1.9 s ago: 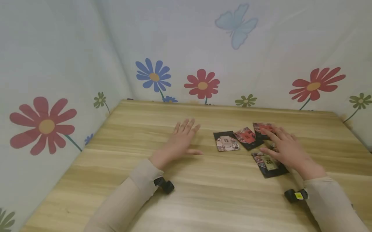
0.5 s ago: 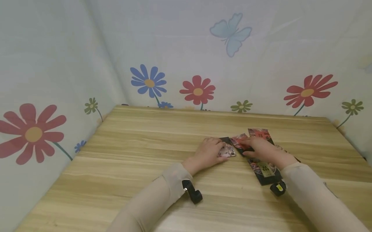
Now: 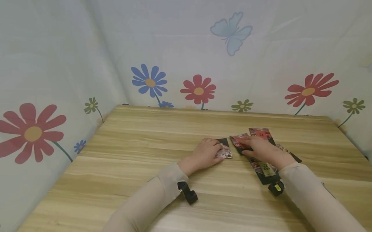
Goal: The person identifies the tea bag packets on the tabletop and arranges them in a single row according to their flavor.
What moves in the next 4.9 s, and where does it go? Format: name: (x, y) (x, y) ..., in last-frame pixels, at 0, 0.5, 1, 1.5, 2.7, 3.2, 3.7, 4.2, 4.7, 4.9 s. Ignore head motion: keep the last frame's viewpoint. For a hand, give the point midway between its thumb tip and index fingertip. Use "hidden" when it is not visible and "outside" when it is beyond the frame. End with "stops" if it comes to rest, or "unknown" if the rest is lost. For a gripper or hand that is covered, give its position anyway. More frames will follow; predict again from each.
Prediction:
black tea packet with pale pink label: (220, 149) (213, 156) (205, 162) (196, 166) (181, 169) stops
black tea packet with red label: (244, 144) (244, 144) (244, 144) (244, 144) (244, 144) (244, 144) (244, 144) (243, 145) (239, 149) (236, 151)
left hand: (218, 151) (211, 159) (203, 165) (194, 169) (179, 172) (182, 170) (189, 170) stops
right hand: (235, 146) (234, 146) (234, 148) (236, 147) (237, 147) (237, 147) (237, 147) (235, 148) (229, 152) (227, 153)

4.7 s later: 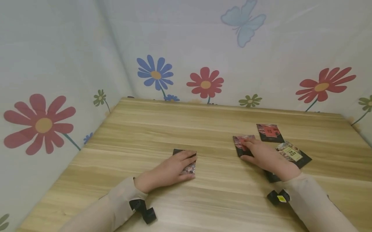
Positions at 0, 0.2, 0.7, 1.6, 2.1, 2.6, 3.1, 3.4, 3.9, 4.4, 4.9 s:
black tea packet with red label: (246, 146) (243, 147) (235, 152) (220, 159) (214, 162) (208, 164) stops
right hand: (236, 148) (234, 149) (225, 153) (211, 162) (204, 164) (200, 165) (198, 165) (201, 163) (224, 147) (244, 134) (257, 130)

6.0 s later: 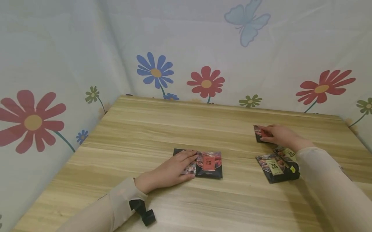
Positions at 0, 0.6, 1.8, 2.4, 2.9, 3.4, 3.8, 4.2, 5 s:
black tea packet with red label: (266, 134) (265, 136) (256, 143) (251, 146) (248, 149) (243, 153) (239, 155) (236, 158) (235, 165)
right hand: (254, 132) (252, 134) (245, 141) (241, 146) (238, 149) (234, 152) (230, 154) (228, 158) (225, 164)

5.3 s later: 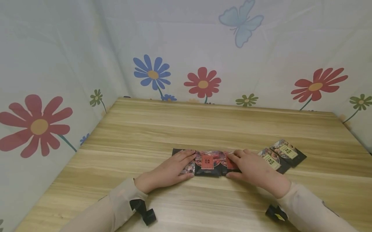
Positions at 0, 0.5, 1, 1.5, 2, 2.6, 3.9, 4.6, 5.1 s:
black tea packet with yellow label: (271, 161) (271, 161) (271, 161) (271, 162) (270, 162) (267, 162) (260, 164) (257, 164) (256, 164)
right hand: (222, 163) (230, 159) (252, 160) (262, 165) (258, 165) (255, 163) (247, 164) stops

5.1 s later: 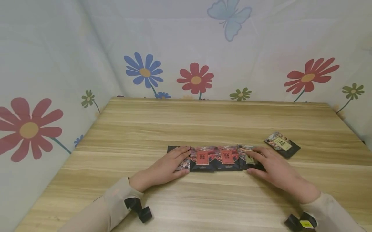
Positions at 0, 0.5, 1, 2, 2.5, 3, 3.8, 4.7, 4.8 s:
black tea packet with yellow label: (282, 145) (282, 145) (282, 145) (282, 145) (282, 147) (281, 149) (280, 152) (277, 155) (277, 155)
right hand: (241, 159) (251, 150) (260, 146) (270, 145) (271, 146) (271, 148) (270, 150) (268, 154) (267, 155)

